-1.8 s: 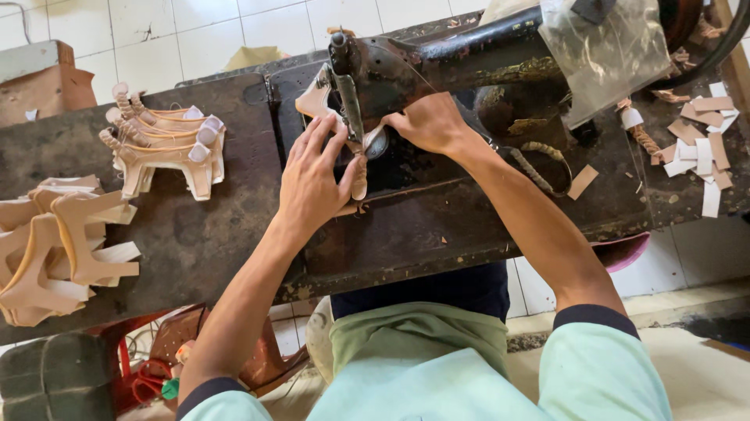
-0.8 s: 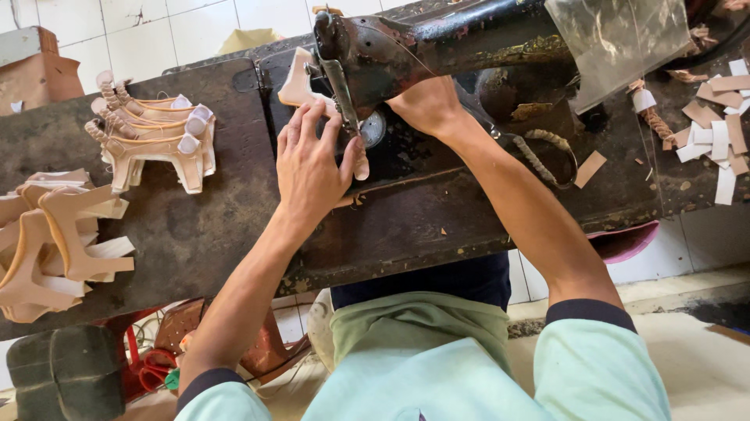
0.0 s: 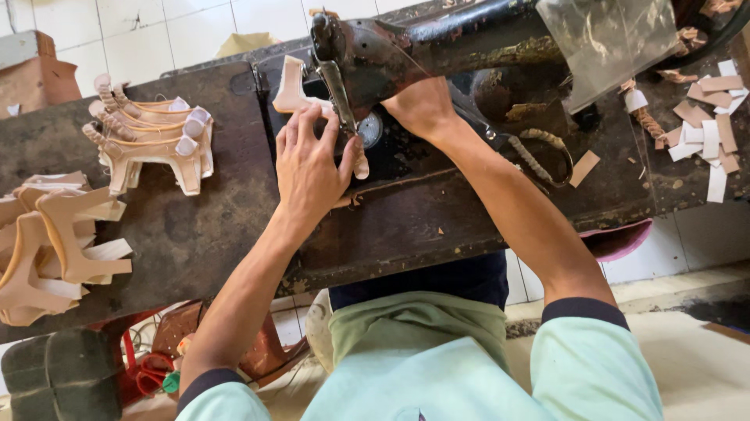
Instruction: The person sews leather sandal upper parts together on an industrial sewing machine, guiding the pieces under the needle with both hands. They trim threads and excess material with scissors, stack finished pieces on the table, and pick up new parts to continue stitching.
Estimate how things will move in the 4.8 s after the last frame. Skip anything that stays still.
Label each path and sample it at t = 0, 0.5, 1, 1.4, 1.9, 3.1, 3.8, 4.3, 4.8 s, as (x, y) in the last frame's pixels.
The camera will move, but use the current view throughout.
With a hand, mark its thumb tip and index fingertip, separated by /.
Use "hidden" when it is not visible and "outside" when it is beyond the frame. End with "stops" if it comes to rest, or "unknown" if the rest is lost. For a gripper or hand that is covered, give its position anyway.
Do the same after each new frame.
tan leather sandal upper with braided strap: (314, 108) (310, 105) (312, 106) (326, 125) (329, 127) (338, 126) (375, 160) (379, 158) (370, 142)
black spoked sewing machine handwheel: (710, 21) (710, 21) (710, 21) (710, 21) (710, 21) (710, 21) (710, 21) (695, 5) hidden
left hand: (357, 142)/(334, 114) (357, 144)/(335, 115) (355, 146)/(334, 123) (337, 158)/(351, 135) (333, 164)/(353, 138) (336, 138)/(329, 127) (350, 148)/(331, 130) (347, 141)/(327, 130) (340, 137)/(318, 130)
right hand: (365, 84)/(372, 60) (404, 92)/(404, 89) (371, 83)/(367, 43) (369, 82)/(363, 28) (383, 131)/(382, 122) (379, 119)/(379, 110) (388, 104)/(395, 95) outside/(694, 7) outside

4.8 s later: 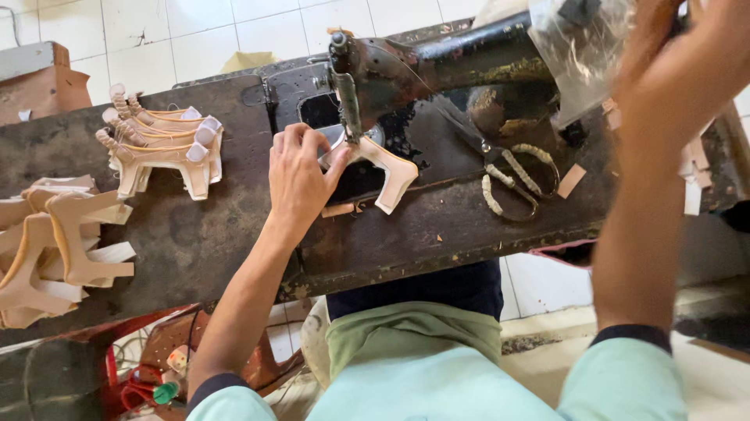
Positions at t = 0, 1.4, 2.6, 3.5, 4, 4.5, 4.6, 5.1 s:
tan leather sandal upper with braided strap: (373, 156) (312, 203) (299, 148) (305, 156) (306, 156) (305, 129) stops
small white fastener tab: hidden hidden (449, 165) (370, 150) (361, 155) (360, 145) stops
black spoked sewing machine handwheel: hidden outside hidden (673, 13) (673, 13) outside outside outside
left hand: (344, 150)/(324, 143) (287, 202)/(275, 206) (279, 147)/(268, 130) (361, 181)/(352, 164) (361, 181)/(354, 173) (349, 182)/(356, 155) (349, 177)/(357, 149) (347, 177)/(359, 144)
right hand: (675, 1)/outside outside (458, 167)/(458, 160) (376, 145)/(374, 141) (371, 148)/(384, 139) (606, 3)/(606, 1) outside outside

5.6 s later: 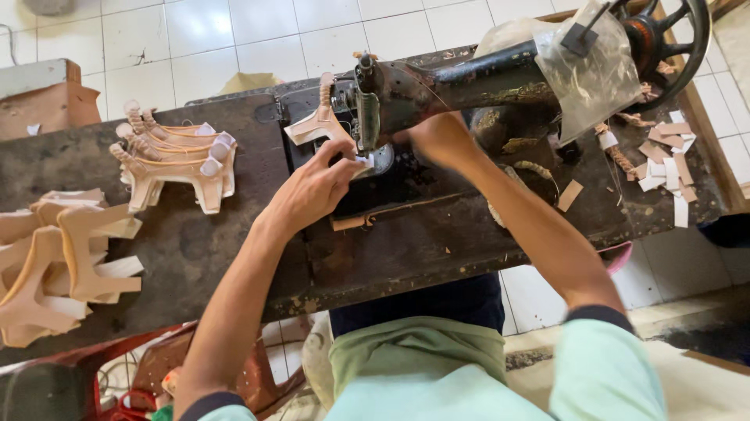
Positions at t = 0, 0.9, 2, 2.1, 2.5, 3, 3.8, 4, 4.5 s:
tan leather sandal upper with braided strap: (327, 127) (338, 119) (371, 177) (376, 176) (367, 192) (371, 199) (386, 146) (385, 147) (360, 151)
left hand: (345, 183)/(361, 166) (343, 180)/(355, 164) (381, 193)/(365, 167) (373, 184)/(365, 165) (354, 178)/(352, 163) (355, 174)/(347, 154) (357, 174)/(344, 164) (353, 167)/(356, 138) (351, 173)/(348, 146)
right hand: (393, 129)/(384, 114) (395, 130)/(395, 130) (387, 137)/(384, 131) (386, 136)/(381, 132) (384, 137)/(378, 132) (386, 146)/(407, 157) (413, 140)/(405, 134) (397, 124)/(394, 127) (391, 128)/(381, 128)

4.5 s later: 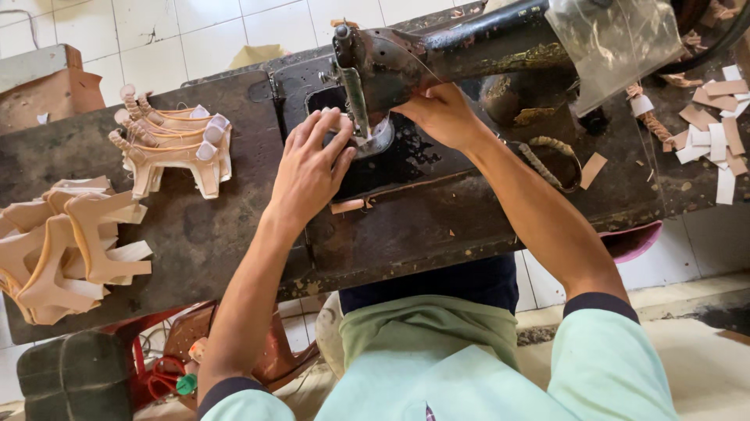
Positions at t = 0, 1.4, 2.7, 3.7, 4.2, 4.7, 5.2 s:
tan leather sandal upper with braided strap: (355, 129) (326, 151) (312, 79) stops
plain tan leather sandal upper: (96, 237) (96, 237) (96, 237) (240, 203) (404, 180) (409, 185) (407, 189)
left hand: (352, 151)/(348, 122) (381, 161)/(359, 145) (314, 109)/(316, 103) (226, 217)/(216, 204) (384, 195)/(382, 181) (398, 211)/(390, 185) (392, 213)/(389, 191)
right hand: (395, 100)/(384, 100) (386, 104)/(376, 96) outside (351, 245)/(346, 220) (402, 194)/(399, 185) (409, 182)/(406, 175) (404, 197)/(403, 187)

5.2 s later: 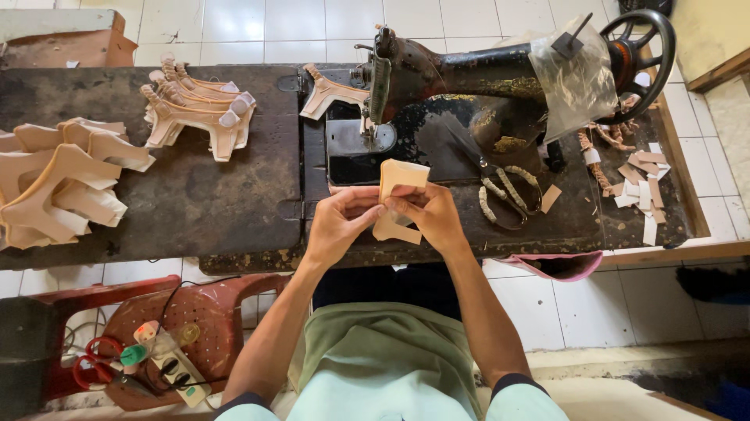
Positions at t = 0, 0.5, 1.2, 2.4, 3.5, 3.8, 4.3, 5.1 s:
tan leather sandal upper with braided strap: (333, 92) (333, 92) (333, 92) (333, 92) (333, 92) (333, 92) (330, 79) (354, 66)
plain tan leather sandal upper: (397, 195) (393, 209) (389, 211) (399, 186) (401, 164) (402, 159) (395, 147) (395, 147)
large scissors with wrapped handles: (489, 171) (489, 171) (489, 171) (489, 171) (489, 171) (490, 172) (475, 166) (420, 143)
left hand: (382, 209)/(382, 192) (380, 209)/(380, 207) (370, 193)/(375, 185) (366, 189)/(369, 175) (366, 168)/(369, 158) (364, 164)/(369, 152) (340, 111)/(346, 105) (357, 71)/(366, 63)
right hand: (394, 201)/(394, 194) (387, 209)/(386, 201) (392, 200)/(392, 194) (394, 141)/(399, 143) (454, 160)/(463, 133) (498, 196)/(511, 171) (457, 195)/(480, 178) (416, 173)/(434, 152)

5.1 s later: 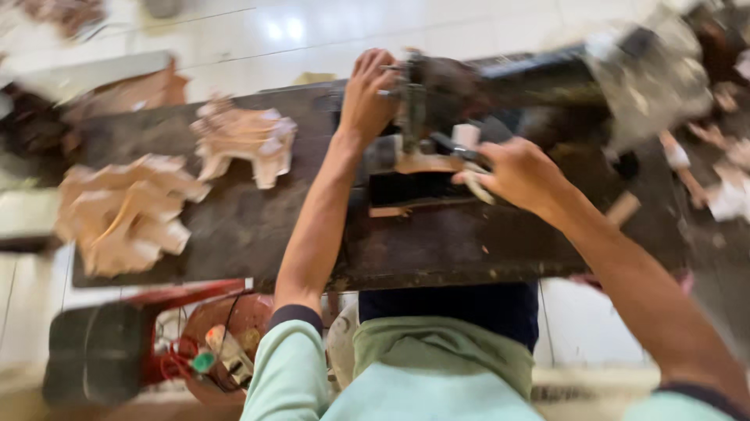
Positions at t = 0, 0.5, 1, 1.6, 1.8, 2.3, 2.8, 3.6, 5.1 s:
tan leather sandal upper with braided strap: (390, 77) (237, 142) (232, 156) stops
plain tan leather sandal upper: (431, 161) (431, 161) (431, 161) (446, 148) (446, 147) (454, 154) (441, 168) (436, 171) (421, 177)
large scissors with wrapped handles: (463, 154) (480, 156) (540, 174) (563, 174) stops
left hand: (394, 81)/(402, 72) (255, 126)/(229, 105) (342, 164)/(339, 157) (424, 170)/(429, 144) (426, 166)/(430, 146) (443, 160)/(447, 143) (444, 190)/(450, 170) (436, 197)/(442, 170) (419, 202)/(422, 185)
right hand: (461, 184)/(481, 159) (474, 169)/(502, 144) (556, 192)/(571, 164) (443, 165)/(444, 149) (442, 161)/(440, 147) (443, 163)/(453, 160) (473, 119)/(475, 131) (444, 139)/(438, 138) (446, 207)/(446, 194)

